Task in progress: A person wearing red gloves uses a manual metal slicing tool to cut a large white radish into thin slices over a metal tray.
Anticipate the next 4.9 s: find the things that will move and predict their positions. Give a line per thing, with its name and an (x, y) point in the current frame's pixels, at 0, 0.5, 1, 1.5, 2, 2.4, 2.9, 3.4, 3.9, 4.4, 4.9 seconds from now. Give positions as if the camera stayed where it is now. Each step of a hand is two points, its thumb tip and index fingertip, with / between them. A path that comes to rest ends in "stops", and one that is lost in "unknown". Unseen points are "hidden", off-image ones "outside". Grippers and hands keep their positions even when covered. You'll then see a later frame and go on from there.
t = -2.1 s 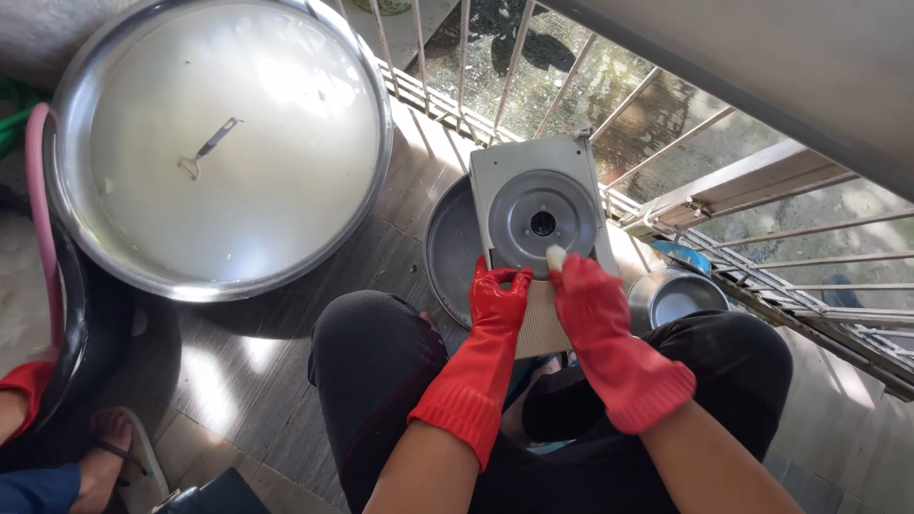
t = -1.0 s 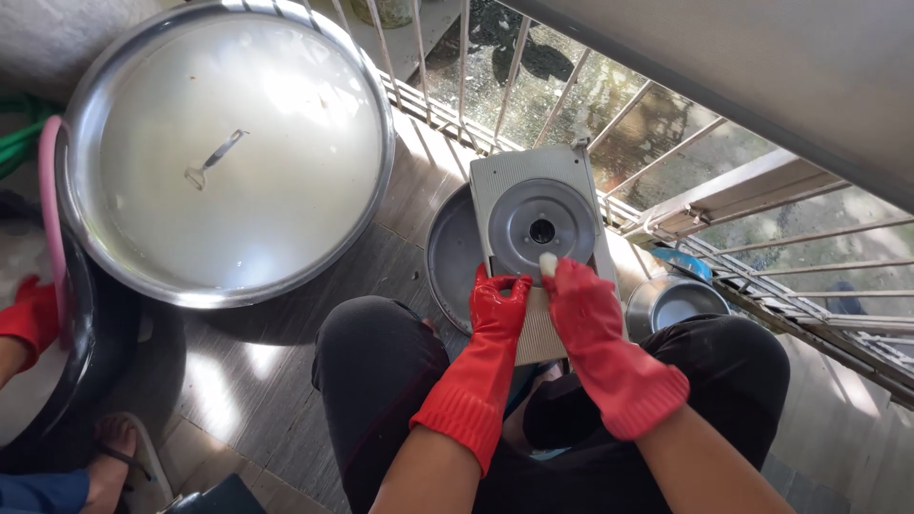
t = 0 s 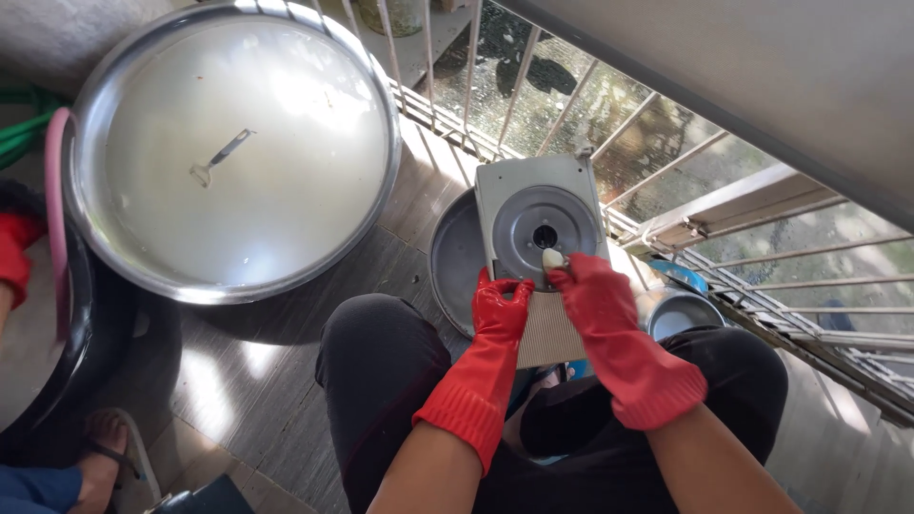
small white radish stub: (553, 260) (547, 282) (542, 274) (545, 283) (548, 284) (544, 266) (563, 277) (551, 270) (544, 262) stops
right hand: (544, 270)/(568, 274) (545, 299)/(546, 279) (541, 292)/(540, 268) (547, 300)/(543, 277) (546, 302)/(545, 279) (547, 281)/(547, 261) (561, 287)/(564, 277) (548, 283)/(549, 269) (543, 277)/(544, 260) (553, 290)/(552, 272) (546, 279)/(548, 264)

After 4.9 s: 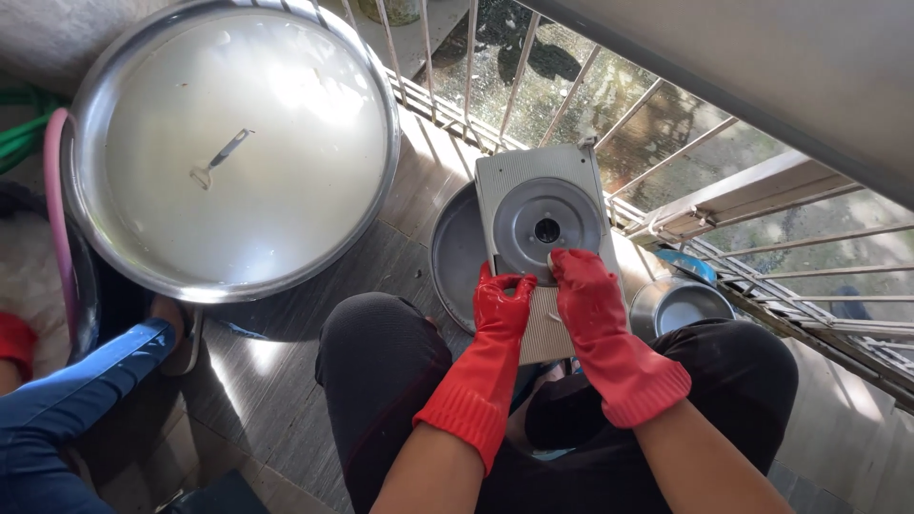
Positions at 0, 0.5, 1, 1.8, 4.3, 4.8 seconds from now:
left hand: (531, 277)/(527, 280) (529, 274)/(525, 277) (533, 279)/(527, 280) (556, 310)/(551, 307) (458, 333)/(448, 307) (481, 335)/(464, 312)
right hand: (550, 276)/(552, 261) (555, 301)/(557, 282) (538, 278)/(542, 264) (600, 385)/(594, 368) unknown

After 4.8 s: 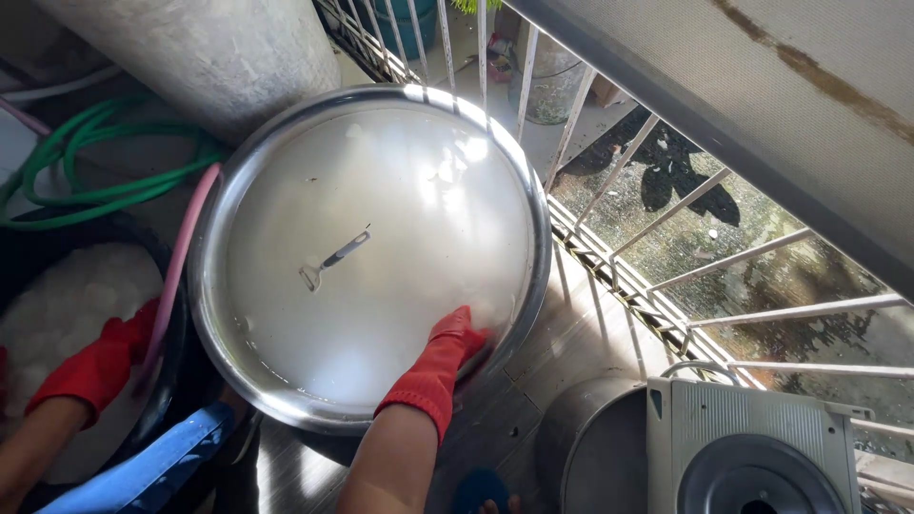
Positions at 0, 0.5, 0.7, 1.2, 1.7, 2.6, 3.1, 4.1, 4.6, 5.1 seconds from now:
large peeled white radish: hidden (500, 289) (519, 289) (570, 310) (590, 330) (591, 318) (589, 299) (591, 283) (595, 307) (589, 267)
left hand: (491, 329)/(474, 307) (510, 313)/(502, 268) (530, 301)/(521, 252) (538, 296)/(533, 258) (528, 298)/(517, 288) (539, 281)/(532, 282) (542, 277)/(536, 278) stops

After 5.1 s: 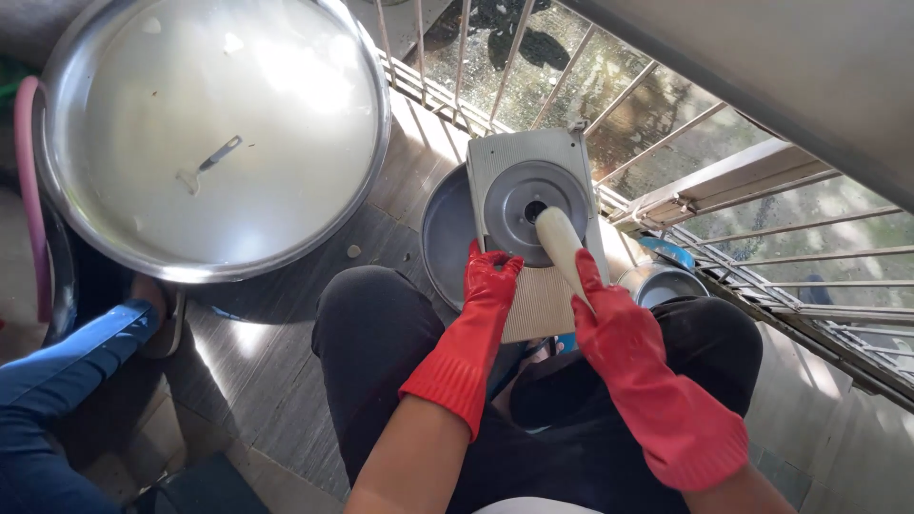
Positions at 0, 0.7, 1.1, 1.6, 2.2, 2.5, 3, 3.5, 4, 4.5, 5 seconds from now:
large peeled white radish: (564, 250) (572, 282) (571, 297) (560, 266) (549, 248) (560, 269) (560, 261) (557, 234) (559, 255) (543, 235) (547, 239)
right hand: (576, 303)/(581, 260) (585, 337)/(592, 278) (585, 348)/(588, 289) (562, 325)/(570, 279) (558, 293)/(562, 269) (565, 327)/(568, 288) (574, 312)/(578, 259) (570, 288)/(576, 236) (568, 299)/(569, 256) (557, 288)/(556, 248) (552, 287)/(555, 257)

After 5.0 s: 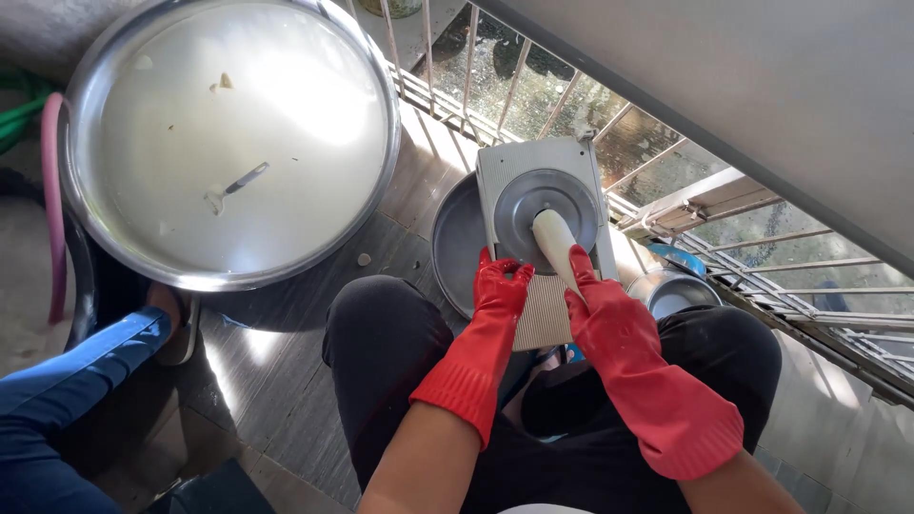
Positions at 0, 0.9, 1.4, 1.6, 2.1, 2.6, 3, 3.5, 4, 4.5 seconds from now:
large peeled white radish: (560, 250) (628, 306) (581, 300) (567, 249) (574, 306) (574, 279) (580, 297) (588, 289) (587, 276) (590, 284)
left hand: (528, 265)/(524, 266) (580, 273)/(570, 268) (530, 252)/(524, 255) (531, 257)/(524, 256) (519, 261)/(511, 262) (526, 262)/(516, 257) (528, 265)/(523, 263) (546, 272)/(540, 270) stops
right hand: (566, 299)/(568, 268) (636, 357)/(645, 310) (596, 346)/(593, 296) (582, 302)/(584, 250) (585, 348)/(584, 295) (592, 327)/(594, 279) (594, 343)/(600, 290) (602, 342)/(611, 289) (582, 331)/(595, 298) (594, 328)/(603, 310)

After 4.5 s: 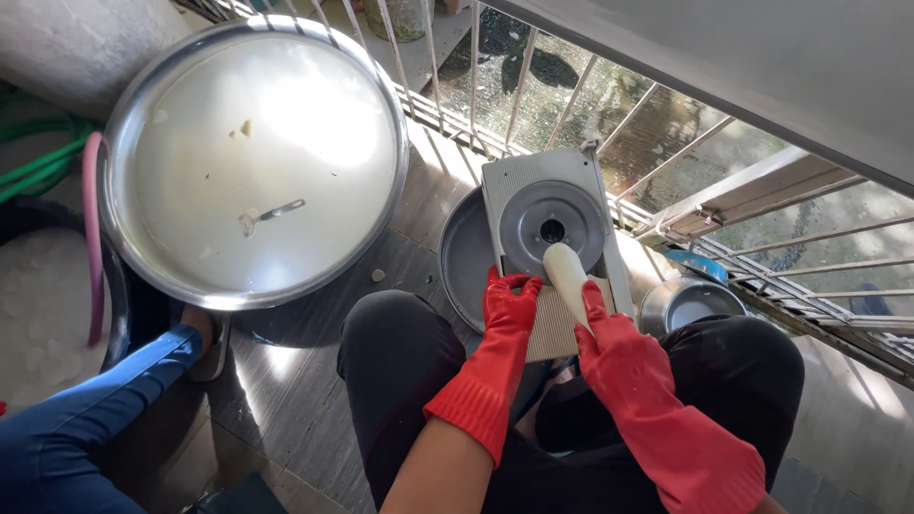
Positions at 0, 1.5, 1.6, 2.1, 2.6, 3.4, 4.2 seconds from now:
large peeled white radish: (571, 283) (581, 315) (578, 297) (570, 280) (568, 267) (581, 308) (571, 288)
right hand: (575, 327)/(585, 309) (596, 365)/(602, 310) (589, 350)/(598, 297) (580, 332)/(586, 289) (574, 313)/(582, 271) (591, 359)/(598, 305) (579, 339)/(586, 295)

